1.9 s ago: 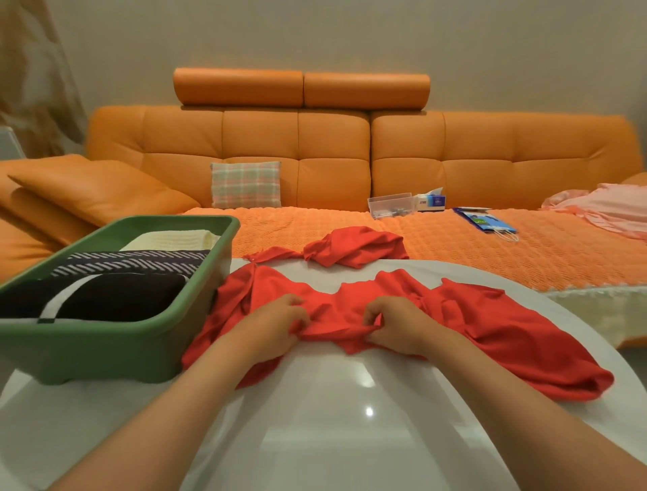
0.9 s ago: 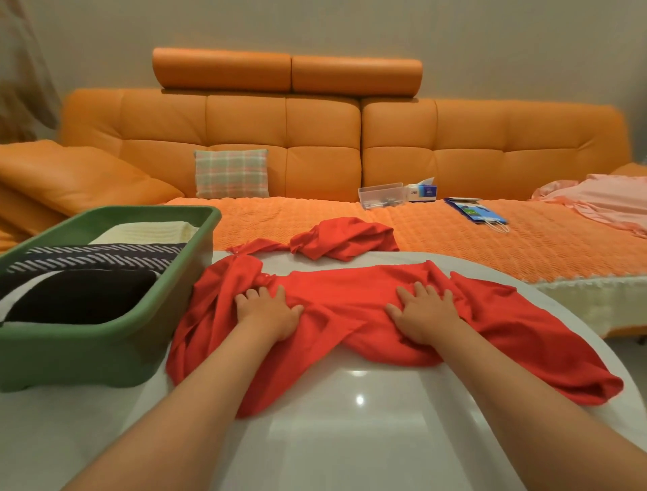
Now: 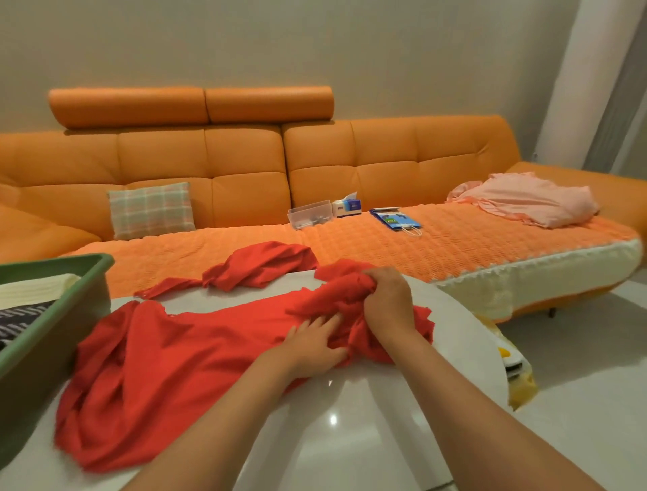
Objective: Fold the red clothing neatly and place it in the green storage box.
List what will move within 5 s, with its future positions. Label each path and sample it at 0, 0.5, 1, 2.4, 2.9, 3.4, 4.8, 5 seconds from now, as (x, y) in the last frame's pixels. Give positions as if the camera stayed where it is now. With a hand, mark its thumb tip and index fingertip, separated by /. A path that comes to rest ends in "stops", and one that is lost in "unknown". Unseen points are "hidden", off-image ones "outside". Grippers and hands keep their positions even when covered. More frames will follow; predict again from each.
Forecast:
red garment with drawstring: (258, 334) (275, 332) (273, 346) (266, 362) (266, 377) (289, 377) (294, 367) (301, 363)
left hand: (350, 350)/(343, 308) (312, 326)/(327, 321) (248, 416)/(262, 368) (64, 426)/(74, 391) (85, 347)/(106, 329) (194, 384)/(223, 354) (287, 330)/(289, 328) (311, 318)/(312, 310)
right hand: (379, 289)/(359, 274) (357, 321)/(352, 275) (328, 370)/(317, 366) (195, 446)/(192, 392) (136, 486)/(145, 413) (250, 366)/(243, 346) (337, 320)/(334, 300) (350, 311)/(353, 309)

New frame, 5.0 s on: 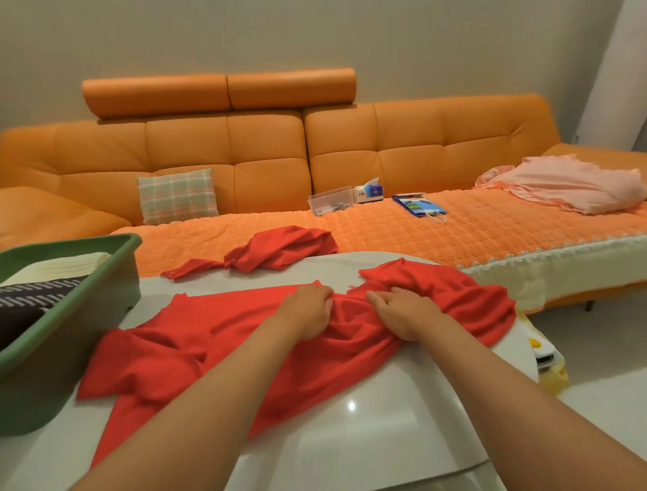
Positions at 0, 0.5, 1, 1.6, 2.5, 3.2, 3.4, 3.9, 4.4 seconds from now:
red garment with drawstring: (318, 344) (325, 334) (290, 323) (299, 324) (300, 331) (300, 339) (299, 342) (285, 343) (291, 347)
left hand: (329, 300)/(330, 293) (346, 284)/(335, 266) (383, 297)/(382, 272) (320, 380)/(314, 338) (147, 336)/(163, 332) (205, 312)/(227, 293) (212, 332)/(220, 315) (200, 280)/(201, 253) (247, 427)/(234, 394)
right hand: (369, 294)/(372, 293) (397, 274)/(396, 261) (406, 287)/(397, 275) (382, 364)/(373, 355) (232, 348)/(234, 352) (335, 325)/(343, 327) (308, 333)/(305, 310) (279, 269)/(279, 279) (322, 319)/(305, 312)

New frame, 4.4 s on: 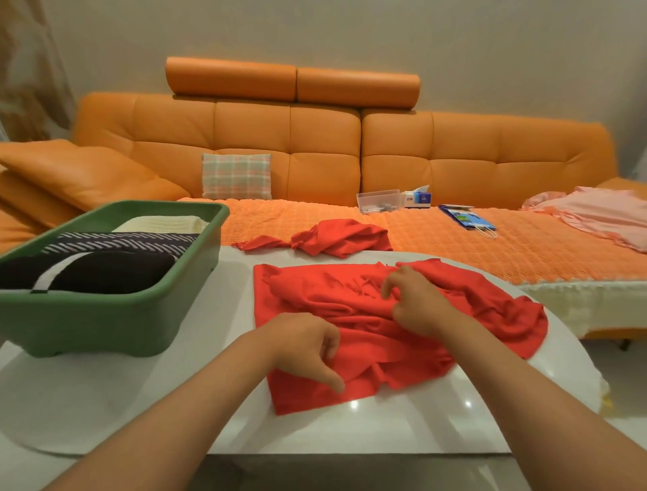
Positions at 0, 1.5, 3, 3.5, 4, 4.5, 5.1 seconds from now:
red garment with drawstring: (374, 324) (356, 337) (369, 329) (363, 329) (362, 330) (354, 326) (344, 317)
left hand: (341, 384)/(325, 355) (254, 291)/(279, 277) (283, 284)/(279, 287) (260, 264)/(260, 267) (305, 289)/(291, 272) (295, 287)/(297, 284) (265, 340)/(262, 310)
right hand: (398, 306)/(383, 296) (317, 302)/(310, 299) (347, 271)/(337, 267) (372, 253)/(373, 255) (335, 279)/(335, 273) (341, 300)/(338, 291) (362, 370)/(347, 342)

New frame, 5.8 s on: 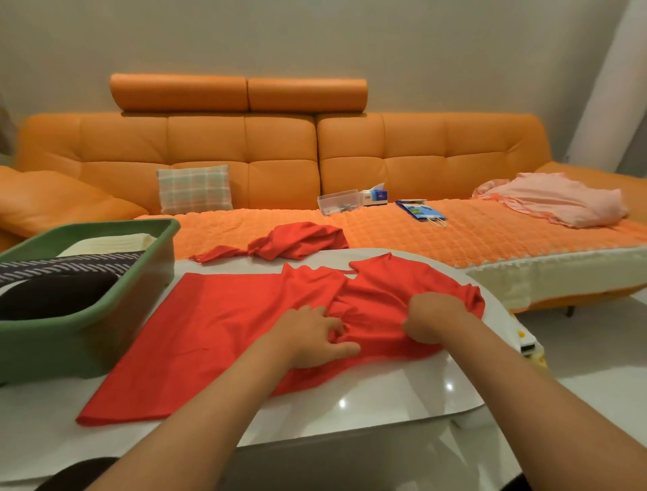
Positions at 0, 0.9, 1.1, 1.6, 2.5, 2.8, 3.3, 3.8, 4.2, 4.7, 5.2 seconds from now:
red garment with drawstring: (293, 314) (321, 321) (323, 320) (315, 316) (302, 314) (295, 324) (316, 323) (307, 331) (301, 334) (301, 329) (314, 328)
left hand: (355, 347)/(340, 334) (326, 281)/(313, 268) (333, 279)/(326, 260) (414, 350)/(414, 336) (342, 325)/(343, 325) (342, 308)/(350, 308) (327, 359)/(324, 322) (308, 280)/(316, 271) (303, 302)/(301, 299) (283, 264)/(287, 270) (302, 300)/(301, 284)
right hand: (410, 316)/(413, 313) (392, 274)/(401, 263) (391, 272)/(394, 262) (435, 324)/(432, 323) (381, 319)/(376, 306) (355, 309)/(342, 301) (385, 341)/(387, 355) (349, 299)/(346, 301) (338, 297)/(315, 301) (295, 304)/(305, 306) (369, 280)/(375, 271)

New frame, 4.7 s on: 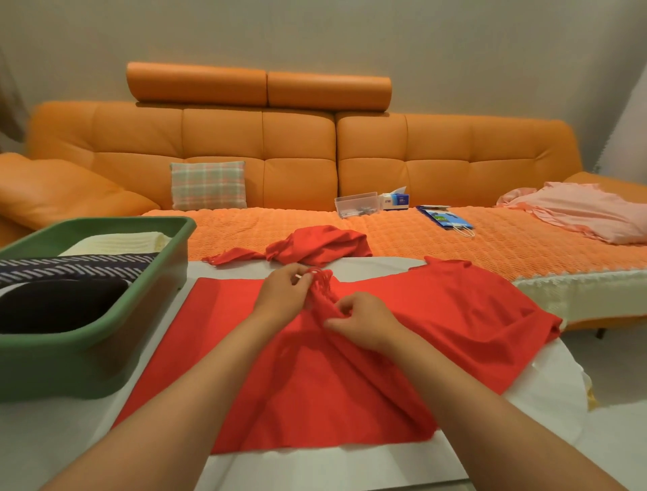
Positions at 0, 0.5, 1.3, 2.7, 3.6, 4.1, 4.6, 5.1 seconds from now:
red garment with drawstring: (329, 349) (339, 346) (350, 342) (388, 359) (406, 347) (403, 343) (401, 339) (346, 337)
left hand: (310, 275)/(314, 282) (326, 314)/(325, 295) (361, 387)/(356, 396) (295, 281)/(288, 285) (353, 393)/(347, 337) (314, 313)/(313, 305) (325, 297)/(307, 291) (271, 306)/(275, 282)
right hand: (323, 320)/(333, 322) (402, 296)/(408, 286) (432, 366)/(422, 366) (333, 297)/(323, 295) (410, 338)/(406, 311) (356, 287)/(359, 286) (392, 285)/(396, 280) (366, 308)/(362, 288)

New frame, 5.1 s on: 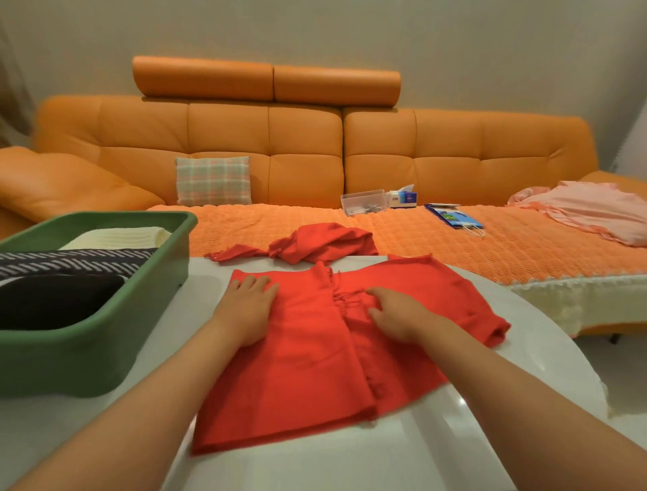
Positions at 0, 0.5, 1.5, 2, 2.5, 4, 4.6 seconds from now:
red garment with drawstring: (349, 339) (336, 346) (334, 342) (323, 332) (313, 351) (294, 336) (320, 344)
left hand: (272, 305)/(277, 280) (269, 317)/(262, 290) (272, 290)/(269, 285) (299, 369)/(286, 327) (303, 347)/(299, 322) (392, 267)/(403, 268) (422, 369)/(412, 334)
right hand: (371, 309)/(367, 288) (360, 306)/(370, 302) (351, 279)/(353, 270) (314, 380)/(310, 346) (412, 326)/(394, 304) (448, 274)/(429, 261) (442, 334)/(426, 318)

